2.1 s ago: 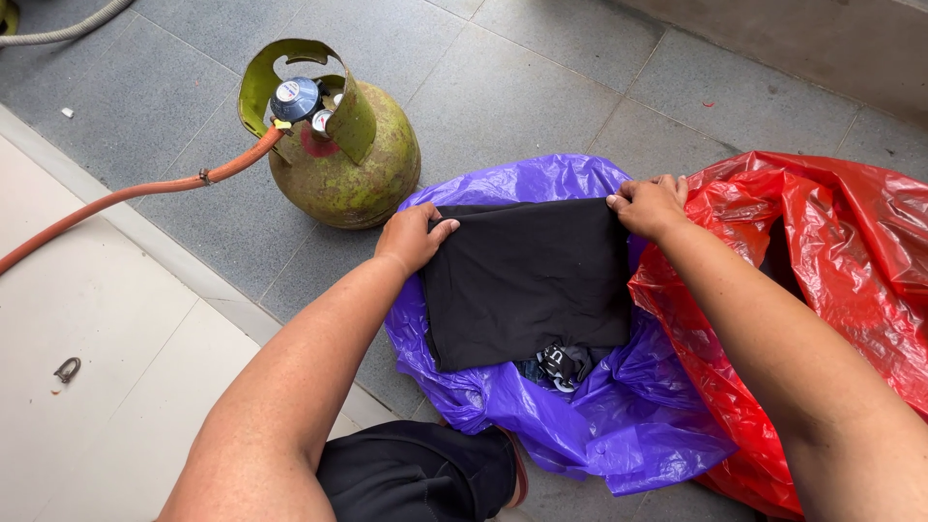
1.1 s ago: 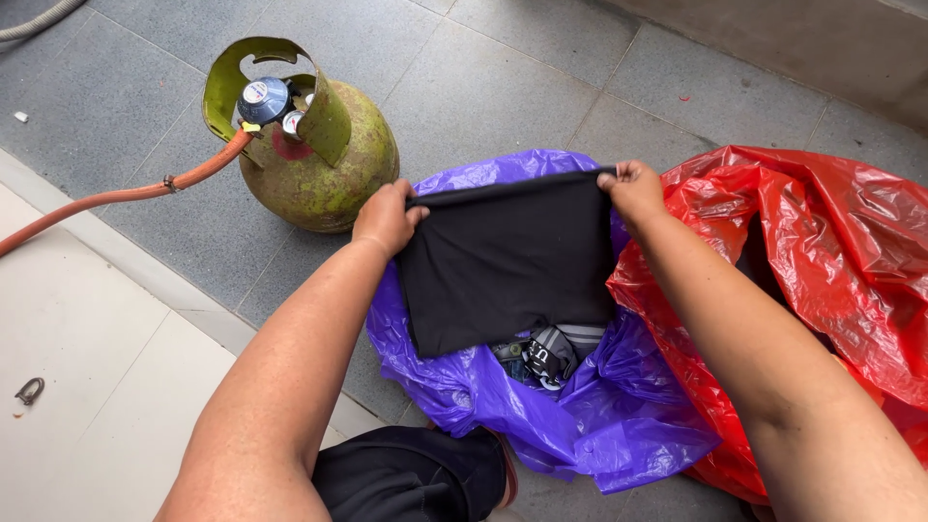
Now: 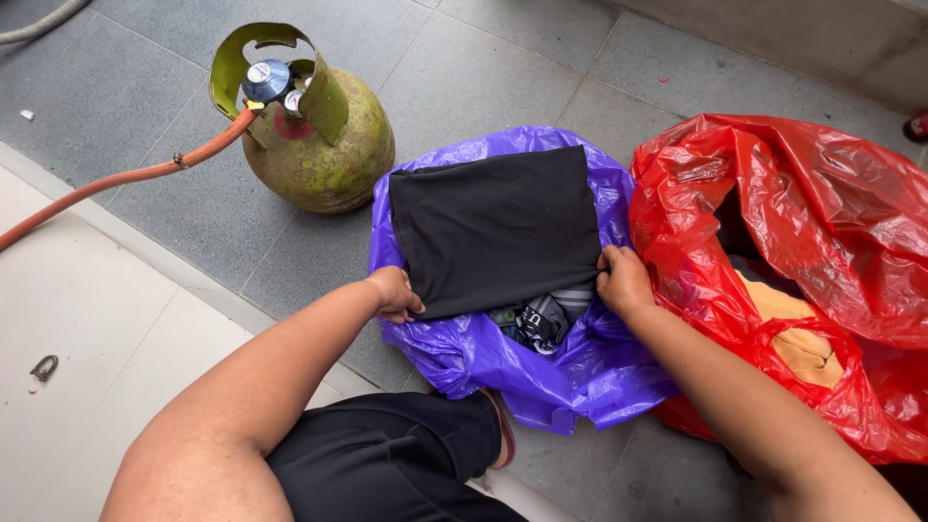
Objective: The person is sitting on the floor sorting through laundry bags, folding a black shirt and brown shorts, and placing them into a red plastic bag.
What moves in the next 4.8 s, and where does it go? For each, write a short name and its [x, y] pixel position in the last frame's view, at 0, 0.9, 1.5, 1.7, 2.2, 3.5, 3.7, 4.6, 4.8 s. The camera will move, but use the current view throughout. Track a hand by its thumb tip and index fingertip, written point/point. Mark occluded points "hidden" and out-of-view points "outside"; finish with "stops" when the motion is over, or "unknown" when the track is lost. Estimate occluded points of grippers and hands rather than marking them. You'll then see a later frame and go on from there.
black t-shirt: [496, 232] [493, 231] [501, 221] [503, 215] [518, 211] [478, 242] [474, 224] [473, 199] [474, 200]
left hand: [418, 313]/[409, 297] [448, 257]/[441, 238] [516, 256]/[508, 192] [511, 256]/[516, 192] [501, 206]/[497, 192] [482, 195]/[469, 178] [451, 172]/[442, 162] [445, 188]/[398, 159] [425, 177]/[409, 170]
right hand: [602, 279]/[601, 270] [573, 235]/[592, 225] [575, 215]/[573, 204] [571, 219]/[569, 189] [565, 190]/[562, 132] [516, 274]/[521, 261] [529, 244]/[531, 220] [510, 181]/[534, 151] [522, 177]/[538, 168]

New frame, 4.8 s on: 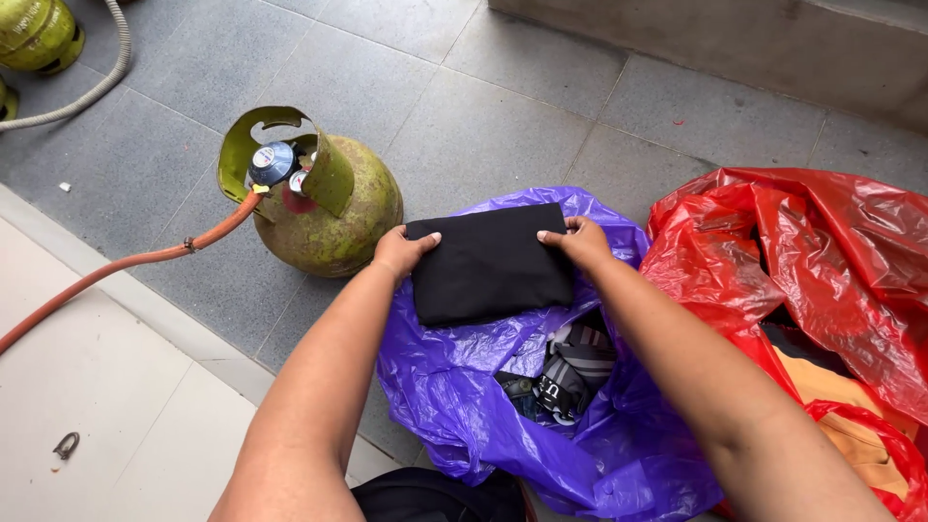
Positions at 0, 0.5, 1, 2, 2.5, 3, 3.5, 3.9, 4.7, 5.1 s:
black t-shirt: [490, 264] [494, 261] [490, 263] [486, 260] [493, 264] [496, 278] [748, 226] outside outside [814, 395]
red plastic bag: [798, 334] [798, 334] [798, 334] [798, 334] [798, 334] [798, 334] [798, 334] [798, 334] [747, 352] [793, 365]
left hand: [439, 243]/[424, 235] [433, 261]/[425, 247] [432, 337]/[436, 322] [442, 277]/[404, 262] [446, 269]/[436, 262] [418, 266]/[432, 238] [624, 196]/[634, 168] [816, 301]/[800, 265] outside/[676, 462] outside/[693, 475]
right hand: [538, 240]/[555, 228] [550, 237]/[555, 219] [580, 282]/[567, 278] [541, 254]/[565, 243] [539, 267]/[554, 259] [583, 298]/[567, 280] [899, 279]/[871, 229] outside outside [904, 428]/[901, 386]

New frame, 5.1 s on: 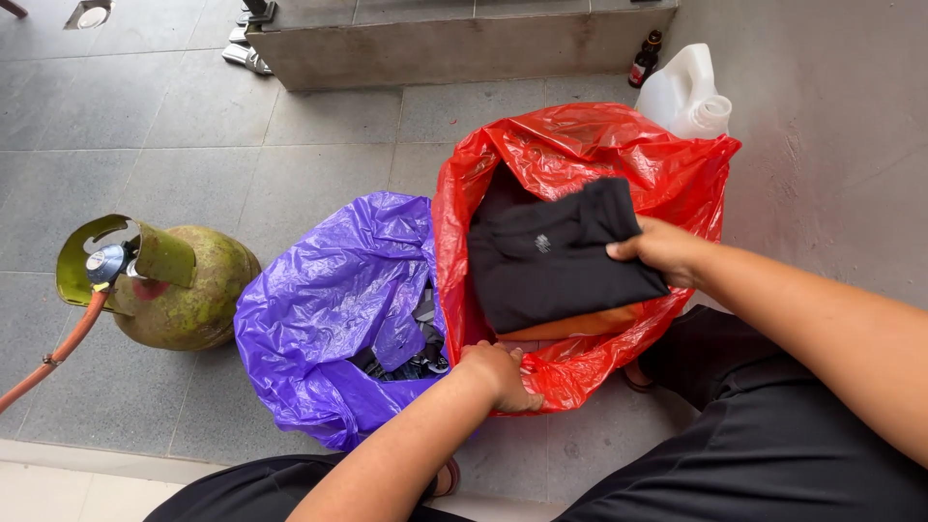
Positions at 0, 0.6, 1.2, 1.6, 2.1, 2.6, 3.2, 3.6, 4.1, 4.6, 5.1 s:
black t-shirt: [563, 258] [576, 283] [575, 271] [564, 272] [582, 280] [566, 277] [550, 272] [568, 280] [561, 267] [560, 260] [554, 269]
red plastic bag: [580, 254] [587, 255] [576, 244] [562, 239] [567, 241] [574, 233] [559, 193] [562, 198] [571, 192] [556, 188] [571, 182]
left hand: [544, 398]/[517, 353] [551, 401]/[526, 354] [627, 309]/[631, 276] [624, 331]/[626, 285] [619, 330]/[627, 271] [608, 324]/[621, 275] [583, 304]/[588, 255] [570, 318]/[580, 247] [559, 283]/[555, 241] [526, 278]/[513, 244] [468, 221]/[395, 197]
right hand: [608, 251]/[605, 228] [635, 285]/[631, 264] [670, 314]/[664, 274] [703, 252]/[712, 245] [685, 309]/[671, 270] [706, 271]/[678, 264] [628, 377]/[582, 304] [642, 360]/[615, 334] [596, 337]/[595, 320] [599, 273]/[596, 243] [545, 282]/[531, 235]

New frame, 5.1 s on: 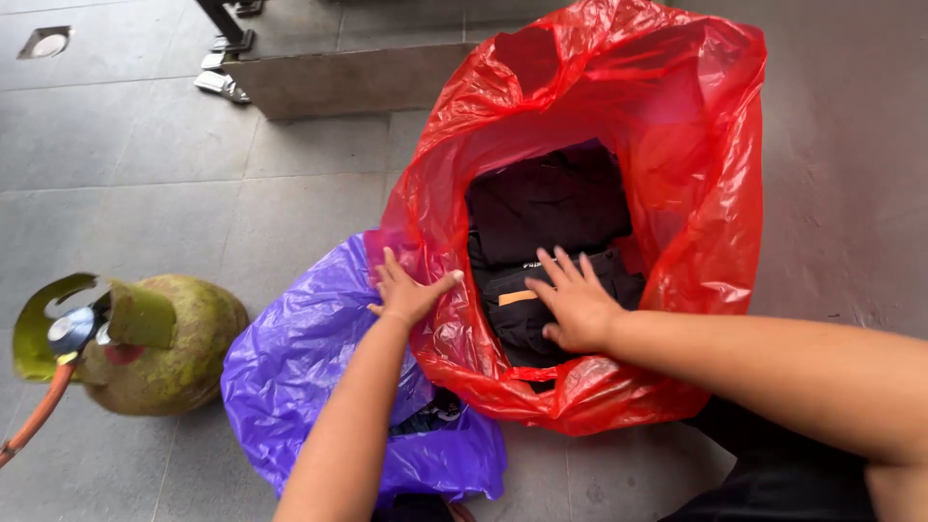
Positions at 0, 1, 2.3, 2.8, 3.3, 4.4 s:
black t-shirt: [558, 312] [586, 326] stops
red plastic bag: [573, 225] [583, 268] [585, 277] [596, 278] [573, 286] [588, 300]
left hand: [462, 273]/[384, 246] [473, 283]/[481, 226] [476, 273]/[471, 240] [498, 266]/[471, 258] [537, 402]/[501, 321] [570, 462]/[588, 423]
right hand: [549, 333]/[532, 282] [667, 241]/[686, 220] [647, 228]/[646, 203] [685, 262]/[683, 256] [667, 340]/[683, 313] [719, 437]/[707, 432]

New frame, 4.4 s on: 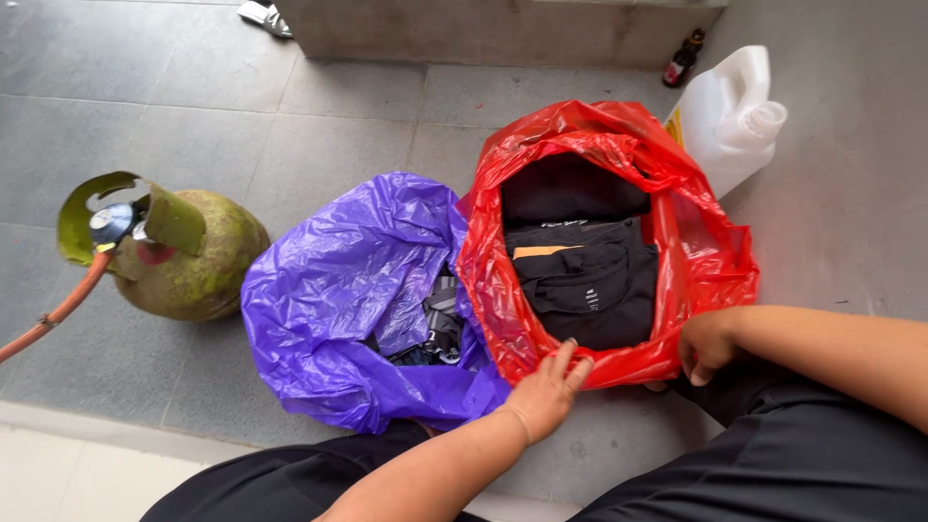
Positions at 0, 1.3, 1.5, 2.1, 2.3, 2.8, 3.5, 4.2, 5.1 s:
purple plastic bag: [370, 304] [395, 312] [398, 314] [381, 308] [381, 308] [375, 312] [386, 301] [380, 304] [374, 315]
left hand: [565, 390]/[587, 357] [361, 350]/[363, 331] [346, 317]/[339, 290] [291, 276]/[288, 246] [307, 268]/[287, 245] [316, 271]/[260, 223] [265, 269]/[250, 227] [387, 377]/[368, 374] [342, 299]/[334, 307]
right hand: [705, 382]/[695, 378] [465, 326]/[460, 310] [443, 319]/[435, 304] [439, 277]/[430, 257] [428, 285]/[418, 266] [406, 371]/[391, 356] [420, 444]/[395, 429] [426, 407]/[410, 389] [435, 416]/[423, 405]

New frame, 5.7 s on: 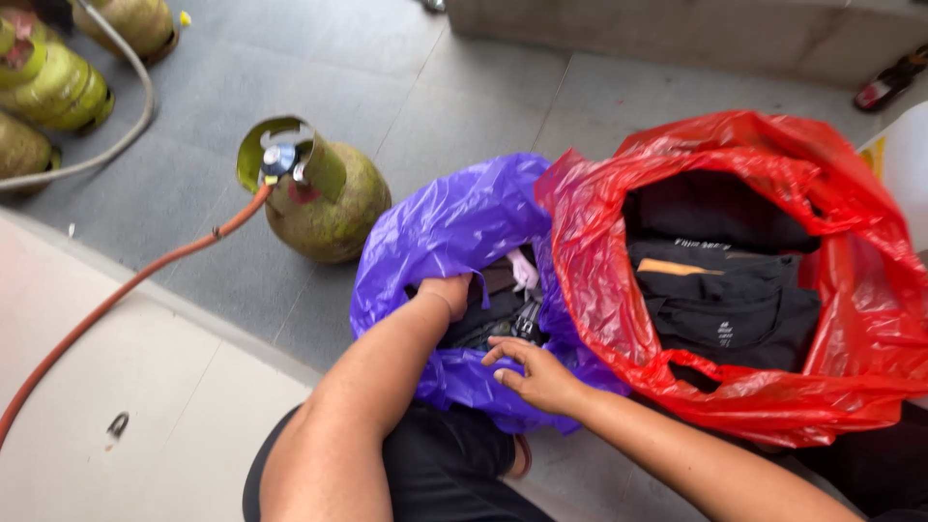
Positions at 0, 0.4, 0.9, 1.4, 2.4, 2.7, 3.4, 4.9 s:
brown shorts: [496, 278] [496, 278] [496, 278] [496, 278] [496, 278] [496, 278] [480, 261] [462, 337]
left hand: [479, 275]/[466, 273] [496, 291]/[480, 281] [496, 266]/[476, 284] [455, 212]/[452, 224] [468, 305]/[459, 263] [465, 292]/[459, 264] [464, 265]/[461, 249] [476, 354]/[483, 323]
right hand: [497, 377]/[485, 365] [515, 321]/[503, 307] [524, 309]/[516, 294] [525, 311]/[515, 295] [528, 311]/[519, 296] [526, 314]/[517, 299] [534, 305]/[523, 290] [502, 367]/[494, 320]

